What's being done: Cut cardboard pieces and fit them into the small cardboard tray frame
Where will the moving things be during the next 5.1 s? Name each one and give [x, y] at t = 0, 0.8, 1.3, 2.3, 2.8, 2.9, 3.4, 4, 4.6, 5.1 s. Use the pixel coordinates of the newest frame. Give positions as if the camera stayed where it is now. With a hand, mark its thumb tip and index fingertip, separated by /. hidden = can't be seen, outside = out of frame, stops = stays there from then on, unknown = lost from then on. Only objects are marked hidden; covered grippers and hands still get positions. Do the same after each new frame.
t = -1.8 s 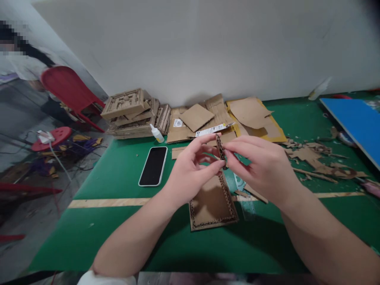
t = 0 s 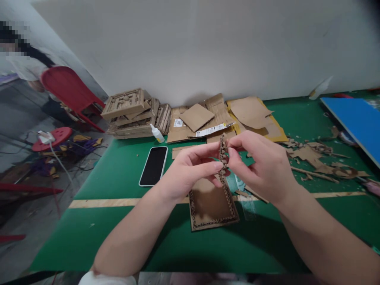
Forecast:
left hand: [226, 166]/[233, 143] [224, 165]/[229, 143] [219, 157]/[225, 146] [220, 159]/[225, 143] [219, 157]/[224, 146] [220, 158]/[224, 144] [220, 155]/[226, 146] [222, 156]/[222, 148] [220, 152]/[220, 145] [220, 154]/[222, 138]
right hand: [232, 150]/[228, 154] [232, 151]/[232, 156] [229, 156]/[228, 162] [230, 150]/[226, 157] [228, 149]/[225, 154] [227, 149]/[224, 154] [234, 145]/[229, 153] [233, 149]/[221, 145] [239, 138]/[230, 138] [237, 148]/[236, 149]

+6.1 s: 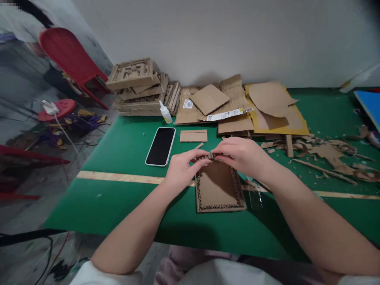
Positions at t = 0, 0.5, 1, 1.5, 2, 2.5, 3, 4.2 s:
small cardboard tray frame: [219, 184] [219, 184] [219, 184] [219, 184] [219, 184] [218, 183] [211, 165] [206, 172]
ridged corrugated cardboard strip: [210, 157] [211, 167] [211, 166] [212, 166] [216, 165] [241, 192] [267, 234] outside
left hand: [209, 160]/[208, 157] [202, 155]/[205, 148] [202, 154]/[205, 150] [198, 151]/[201, 147] [190, 154]/[192, 149] [205, 186]/[198, 167] [203, 184]/[204, 162] [187, 184]/[170, 163]
right hand: [218, 156]/[213, 156] [221, 165]/[220, 166] [220, 166]/[220, 166] [224, 153]/[223, 155] [225, 164]/[225, 165] [240, 194]/[241, 193] [268, 236]/[265, 226] outside/[289, 269]

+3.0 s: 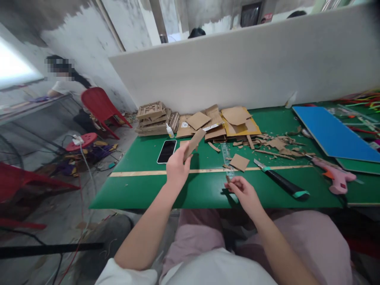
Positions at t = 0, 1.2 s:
ridged corrugated cardboard strip: [229, 181] [248, 192]
left hand: [191, 156]/[189, 143] [182, 158]/[174, 151]
right hand: [229, 182]/[231, 183] [243, 196]/[240, 196]

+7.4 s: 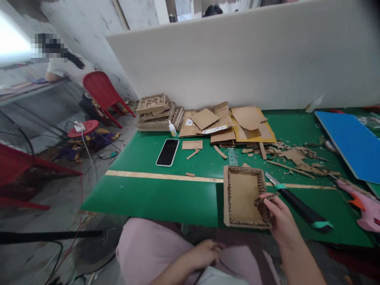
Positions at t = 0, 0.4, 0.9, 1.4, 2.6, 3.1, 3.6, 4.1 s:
small cardboard tray frame: [246, 197] [214, 161] [218, 161] [211, 174] [188, 144] [206, 164] [208, 174] [208, 181]
ridged corrugated cardboard strip: [266, 199] [229, 156] [229, 154] [220, 164] [222, 157] [238, 144] [233, 149] [209, 161]
left hand: [229, 258]/[233, 257] [189, 152]/[193, 151] [194, 173]/[195, 169] [186, 165]/[186, 166] [175, 156]/[173, 149] [198, 169]/[191, 157] [198, 176]/[191, 163] [190, 170]/[188, 163]
right hand: [262, 199]/[261, 197] [225, 159]/[226, 160] [226, 158]/[229, 160] [217, 167]/[219, 171] [221, 160]/[221, 162] [233, 151]/[235, 147] [227, 154]/[228, 152] [217, 163]/[214, 161]

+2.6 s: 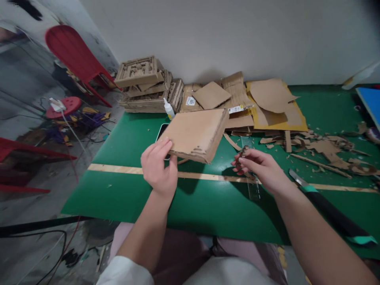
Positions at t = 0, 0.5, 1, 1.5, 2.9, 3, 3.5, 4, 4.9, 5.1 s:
small cardboard tray frame: [195, 136] [216, 161] [219, 174] [219, 183] stops
ridged corrugated cardboard strip: [242, 154] [267, 136] [256, 143] [221, 156] [214, 167] stops
short thin cardboard strip: [183, 161] [183, 161] [183, 161] hidden [185, 158] [182, 156] [184, 161] [184, 161] [191, 154] [190, 152]
left hand: [175, 152]/[172, 143] [207, 168]/[195, 150] [207, 177]/[196, 156] [196, 170]/[192, 158] [191, 152]/[194, 154] [188, 150]/[190, 152] [181, 158]/[182, 157] [183, 162]/[184, 159] [192, 157]/[194, 156] [192, 156]/[193, 152]
right hand: [240, 159]/[239, 160] [257, 145]/[260, 139] [248, 149]/[247, 145] [231, 160]/[226, 156] [222, 166]/[221, 164] [222, 166]/[220, 163] [233, 158]/[231, 155] [236, 156]/[233, 153] [277, 175]/[274, 169] [375, 218]/[374, 205]

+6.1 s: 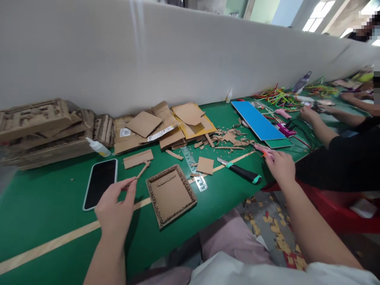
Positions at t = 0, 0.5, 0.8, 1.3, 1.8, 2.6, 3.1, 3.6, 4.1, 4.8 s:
short thin cardboard strip: [133, 180] [131, 183] [133, 181] [136, 180] [141, 185] [140, 184] [143, 184] stops
left hand: [135, 182]/[135, 178] [132, 184]/[133, 181] [134, 183]/[135, 181] [137, 182]/[137, 179] [140, 184]/[143, 183] [134, 183]/[136, 181] [145, 183]/[147, 180] stops
right hand: [265, 155]/[267, 152] [240, 139]/[240, 141] [237, 130]/[238, 131] [232, 127]/[230, 124] [156, 171]/[152, 170] [169, 170]/[169, 171] [171, 179]/[171, 178] [171, 178]/[172, 178] [171, 178]/[172, 178] [181, 147]/[179, 147]

